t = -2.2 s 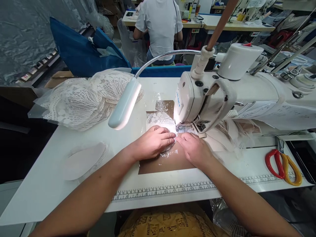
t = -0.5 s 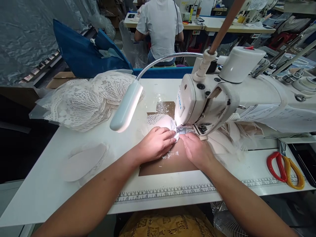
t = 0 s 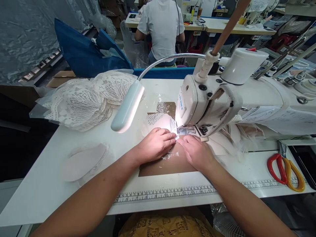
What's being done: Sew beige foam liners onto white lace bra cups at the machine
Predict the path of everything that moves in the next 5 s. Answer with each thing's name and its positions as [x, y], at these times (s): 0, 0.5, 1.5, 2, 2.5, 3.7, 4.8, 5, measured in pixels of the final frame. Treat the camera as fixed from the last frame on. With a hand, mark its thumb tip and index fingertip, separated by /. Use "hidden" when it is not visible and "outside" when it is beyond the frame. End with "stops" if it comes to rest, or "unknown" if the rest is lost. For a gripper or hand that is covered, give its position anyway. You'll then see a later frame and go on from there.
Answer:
white lace bra cup with beige foam liner: [164, 126] [160, 121] [145, 119] stops
white lace bra cup with beige foam liner: [85, 163] [85, 163] [77, 176] [165, 171] [174, 160] [166, 149] [165, 148] [165, 146]
left hand: [173, 145]/[178, 142] [172, 138]/[174, 131] [85, 155]/[74, 156] [162, 159]/[167, 148] [171, 138]/[173, 136] [171, 144]/[176, 140] [176, 146]/[178, 140] [175, 143]/[177, 138]
right hand: [186, 146]/[178, 140] [184, 143]/[176, 137] [183, 149]/[179, 144] [185, 148]/[182, 150] [182, 148]/[179, 146] [186, 142]/[180, 137] stops

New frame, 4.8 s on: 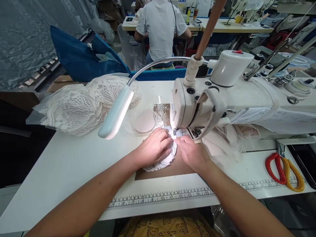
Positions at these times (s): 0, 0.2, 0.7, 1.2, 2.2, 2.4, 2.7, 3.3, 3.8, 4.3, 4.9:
white lace bra cup with beige foam liner: [161, 151] [161, 149] [160, 147] [161, 143] [160, 136] [160, 134] [160, 135] [160, 134] stops
left hand: [172, 148]/[174, 143] [171, 146]/[173, 140] [172, 151]/[177, 146] [170, 146]/[176, 140] [166, 150]/[171, 136] [164, 153]/[166, 144] [164, 146]/[160, 151] [164, 156]/[166, 153] [169, 150]/[175, 143] [171, 150]/[174, 137] [168, 150]/[172, 145]

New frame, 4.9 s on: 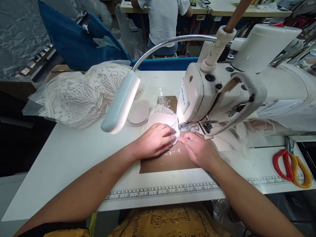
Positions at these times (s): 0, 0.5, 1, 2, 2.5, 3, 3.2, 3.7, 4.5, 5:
white lace bra cup with beige foam liner: [163, 126] [164, 125] [164, 124] [164, 124] [163, 121] [162, 118] [162, 118] [165, 136] [166, 134] [167, 133]
left hand: [173, 144]/[177, 139] [173, 137]/[168, 143] [172, 145]/[177, 143] [176, 142]/[180, 135] [174, 138]/[179, 134] [172, 134]/[178, 128] [172, 134]/[177, 127] [164, 157]/[167, 145] [173, 144]/[162, 148] [174, 146]/[164, 148]
right hand: [189, 143]/[177, 138] [188, 142]/[180, 141] [189, 145]/[180, 145] [190, 144]/[180, 143] [190, 141]/[178, 135] [191, 140]/[178, 133] [190, 140]/[178, 134] [188, 141]/[179, 138] [182, 142]/[180, 145] [182, 144]/[181, 149]

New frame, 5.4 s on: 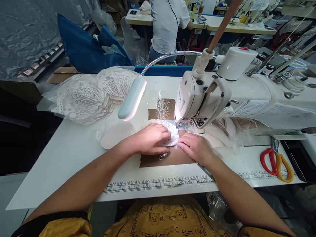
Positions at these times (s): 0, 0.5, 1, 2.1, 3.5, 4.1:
white lace bra cup with beige foam liner: [166, 133] [166, 130] [162, 131] [160, 130] [158, 122] [162, 150]
metal thread snips: [206, 170] [206, 170] [206, 170] [206, 170] [206, 170] [194, 159]
left hand: [170, 148]/[166, 144] [172, 136]/[162, 143] [172, 141]/[166, 143] [174, 141]/[176, 134] [167, 131]/[169, 124] [165, 169]/[169, 169]
right hand: [180, 142]/[179, 146] [180, 138]/[176, 139] [180, 137]/[184, 146] [181, 143]/[182, 147] [183, 141]/[178, 138] [204, 168]/[191, 155]

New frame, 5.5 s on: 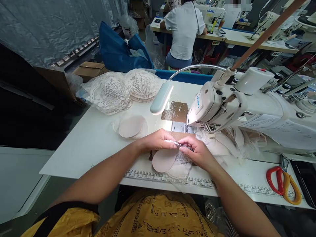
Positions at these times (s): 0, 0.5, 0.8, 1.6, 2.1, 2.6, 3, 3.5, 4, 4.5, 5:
white lace bra cup with beige foam liner: [131, 126] [131, 126] [131, 126] [131, 126] [147, 128] [159, 154] [158, 156] [157, 157] [158, 155] [159, 158] [158, 161]
white lace bra cup with beige foam liner: [169, 161] [170, 164] [174, 165] [168, 169] [177, 160] [189, 169] stops
metal thread snips: [183, 145] [183, 145] [187, 147] [188, 155] [177, 158] [186, 146] [178, 143] [175, 141] [180, 138] [175, 143] [172, 143]
left hand: [180, 147]/[170, 151] [182, 149]/[173, 153] [166, 149]/[172, 142] [172, 151]/[172, 152] [151, 131]/[151, 117] [169, 140]/[168, 140] [161, 145]/[161, 144] [166, 145]/[169, 141] [167, 142]/[169, 144] [170, 144]/[169, 149] [172, 148]/[158, 150]
right hand: [181, 148]/[178, 145] [180, 145]/[178, 142] [180, 149]/[179, 149] [182, 158]/[183, 160] [187, 160]/[178, 159] [177, 151]/[175, 141] [170, 147]/[173, 144] [169, 144]/[168, 137] [178, 139]/[174, 136] [171, 145]/[169, 142] [171, 145]/[169, 143]

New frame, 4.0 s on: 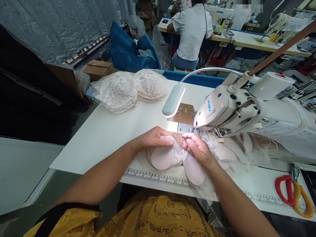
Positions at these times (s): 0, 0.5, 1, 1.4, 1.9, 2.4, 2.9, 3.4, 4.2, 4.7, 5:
white lace bra cup with beige foam liner: [164, 156] [166, 159] [165, 162] [165, 158] [136, 146] [116, 97] [117, 87] stops
white lace bra cup with beige foam liner: [196, 171] [196, 171] [196, 171] [195, 169] [162, 152] [144, 84] [148, 82] stops
metal thread snips: [187, 140] [183, 145] [179, 145] [204, 160] [171, 137] [148, 90] [193, 171] [245, 191] [240, 193] [237, 194] [237, 194]
bra cup with sheer mesh and beige foam liner: hidden hidden hidden hidden hidden hidden hidden [241, 154] [306, 217] [195, 183] [171, 175]
left hand: [175, 144]/[176, 146] [178, 146]/[176, 151] [180, 150]/[165, 152] [161, 153]/[157, 151] [125, 140]/[127, 142] [123, 94]/[120, 76] [174, 152]/[185, 142] [261, 143]/[254, 132] [292, 205]/[308, 207] [195, 173]/[188, 163] [167, 153]/[167, 152]
right hand: [186, 141]/[180, 137] [178, 147]/[176, 144] [178, 147]/[175, 145] [199, 161]/[200, 154] [166, 136]/[162, 136] [149, 91]/[142, 83] [198, 171]/[188, 166] [242, 191]/[233, 180] [225, 184]/[220, 176] [221, 181]/[214, 170] [182, 163]/[188, 169]

